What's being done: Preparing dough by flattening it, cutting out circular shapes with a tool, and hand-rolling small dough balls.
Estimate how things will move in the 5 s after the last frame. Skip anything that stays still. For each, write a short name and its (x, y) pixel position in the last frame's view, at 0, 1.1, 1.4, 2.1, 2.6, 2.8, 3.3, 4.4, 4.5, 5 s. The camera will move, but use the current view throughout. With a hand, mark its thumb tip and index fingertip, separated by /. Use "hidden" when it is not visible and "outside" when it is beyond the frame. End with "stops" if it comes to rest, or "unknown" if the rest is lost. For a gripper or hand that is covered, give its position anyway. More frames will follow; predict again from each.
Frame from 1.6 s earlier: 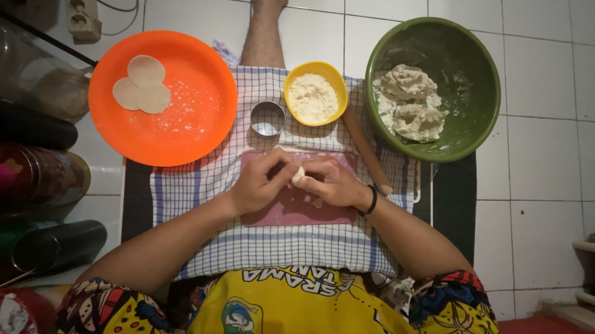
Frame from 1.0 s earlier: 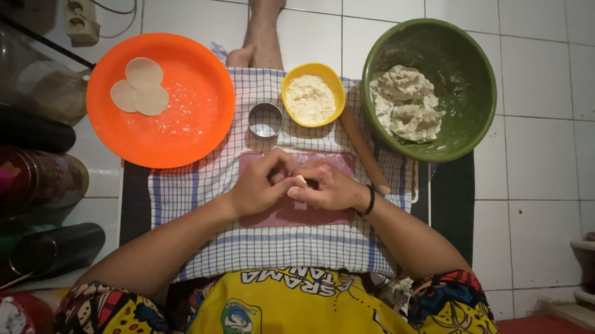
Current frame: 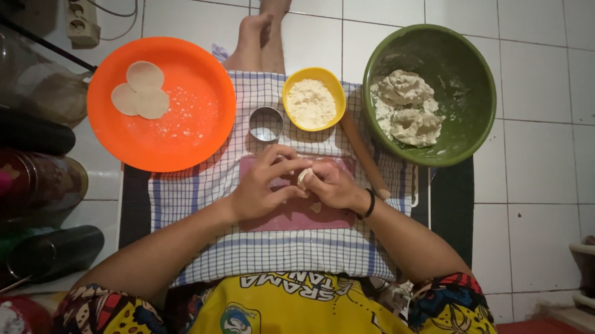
left hand: (307, 193)/(311, 162) (300, 179)/(306, 163) (300, 181)/(304, 167) (305, 188)/(308, 167) (308, 192)/(308, 157) (303, 185)/(307, 163) (297, 170)/(298, 164) (296, 172)/(285, 191) (298, 172)/(287, 191) (297, 167)/(288, 188)
right hand: (301, 176)/(306, 194) (299, 175)/(292, 179) (306, 173)/(305, 189) (297, 179)/(298, 185) (299, 178)/(306, 193) (301, 180)/(302, 192) (304, 176)/(283, 168) (292, 188)/(296, 198) (291, 187)/(299, 197) (290, 179)/(298, 188)

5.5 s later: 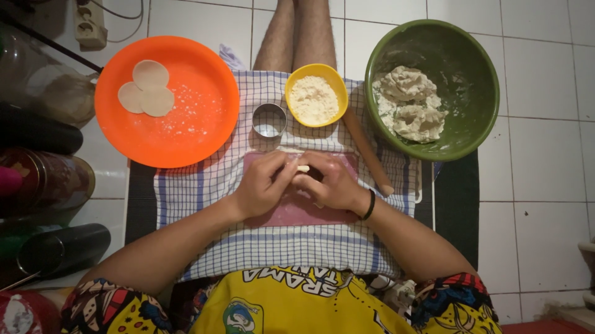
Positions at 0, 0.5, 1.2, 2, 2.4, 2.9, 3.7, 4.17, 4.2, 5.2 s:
left hand: (297, 162)/(288, 178) (295, 164)/(294, 174) (295, 168)/(298, 179) (290, 163)/(293, 184) (294, 177)/(291, 190) (299, 187)/(293, 191) (295, 173)/(296, 185) (298, 170)/(292, 186) (297, 169)/(293, 185) (303, 189)/(291, 190)
right hand: (290, 177)/(295, 174) (309, 162)/(301, 182) (299, 175)/(312, 187) (292, 177)/(294, 175) (295, 181)/(303, 186) (299, 175)/(306, 188) (305, 181)/(306, 194) (294, 183)/(299, 182) (294, 182)/(300, 182) (300, 178)/(301, 186)

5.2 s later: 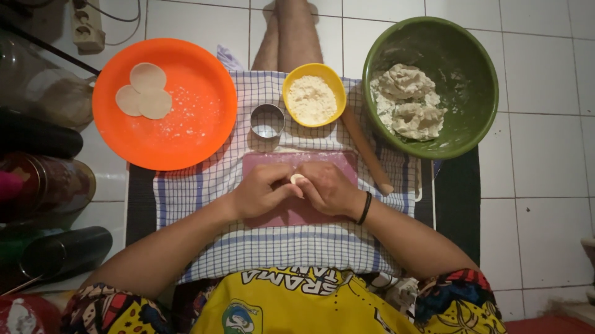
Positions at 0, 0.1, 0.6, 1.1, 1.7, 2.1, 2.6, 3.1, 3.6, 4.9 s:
left hand: (301, 189)/(290, 190) (304, 191)/(290, 188) (304, 191)/(305, 162) (304, 186)/(309, 169) (304, 188)/(302, 174) (299, 176)/(293, 169) (298, 180)/(297, 168) (298, 181)/(297, 168) (297, 164)/(291, 175) (303, 178)/(290, 183)
right hand: (298, 178)/(300, 186) (300, 178)/(299, 188) (304, 180)/(287, 182) (312, 177)/(280, 171) (310, 176)/(282, 140) (302, 176)/(284, 148) (288, 186)/(285, 167) (289, 184)/(287, 172) (298, 177)/(297, 181) (296, 175)/(306, 186)

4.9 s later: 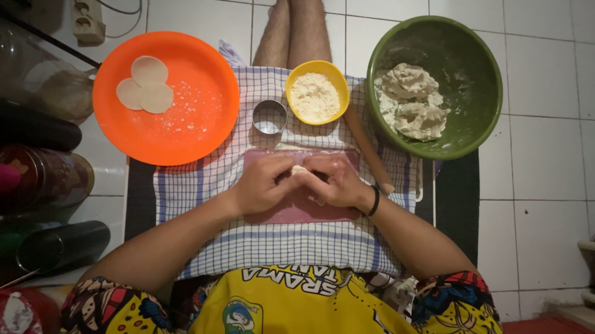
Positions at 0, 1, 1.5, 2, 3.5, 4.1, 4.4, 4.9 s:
small piece of white dough: (298, 171) (298, 176) (308, 149) (307, 152) (306, 169) (294, 163) (297, 167) hidden
left hand: (305, 175)/(292, 180) (305, 187)/(294, 175) (306, 174)/(307, 155) (302, 171)/(304, 154) (296, 160)/(303, 152) (302, 168)/(300, 150) (305, 170)/(304, 152) (306, 177)/(306, 162)
right hand: (298, 171)/(308, 184) (299, 181)/(300, 186) (306, 158)/(298, 144) (301, 159)/(297, 142) (299, 169)/(302, 184) (293, 170)/(283, 159) (295, 172)/(287, 167) (296, 181)/(290, 181)

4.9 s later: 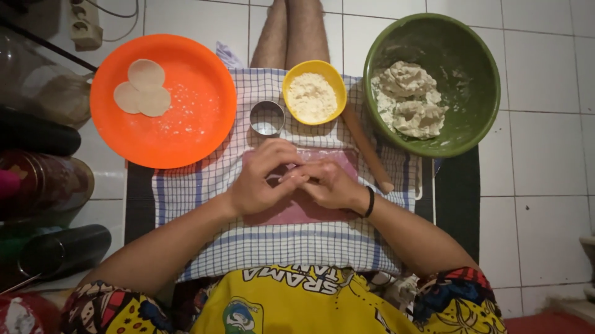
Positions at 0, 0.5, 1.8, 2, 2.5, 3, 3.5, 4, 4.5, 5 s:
small piece of white dough: hidden hidden (299, 171) (300, 167) (302, 158) (307, 159) (308, 159) (303, 168) (302, 163) (302, 163)
left hand: (305, 177)/(305, 163) (304, 175)/(304, 153) (297, 162)/(300, 148) (296, 163)/(301, 148) (287, 152)/(298, 143) stops
right hand: (295, 181)/(289, 182) (291, 180)/(278, 168) (295, 174)/(286, 169) (295, 172)/(290, 177) (308, 156)/(288, 153) (304, 163)/(294, 164) (303, 161)/(292, 161) (297, 172)/(288, 164) (299, 167)/(286, 164) (300, 164)/(291, 169)

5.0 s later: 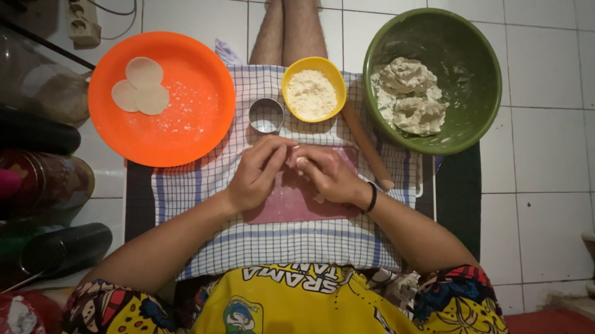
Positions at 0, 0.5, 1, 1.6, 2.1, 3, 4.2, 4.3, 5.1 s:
small piece of white dough: (301, 161) (300, 162) (300, 167) (299, 169) (297, 170) (301, 168) hidden hidden (293, 177)
right hand: (299, 161)/(290, 166) (297, 161)/(284, 163) (289, 177)/(285, 167) (296, 175)/(297, 182) (299, 168)/(300, 183) (295, 177)/(294, 176) (292, 175)/(284, 174) (291, 183)/(286, 182) (290, 179)/(281, 170)

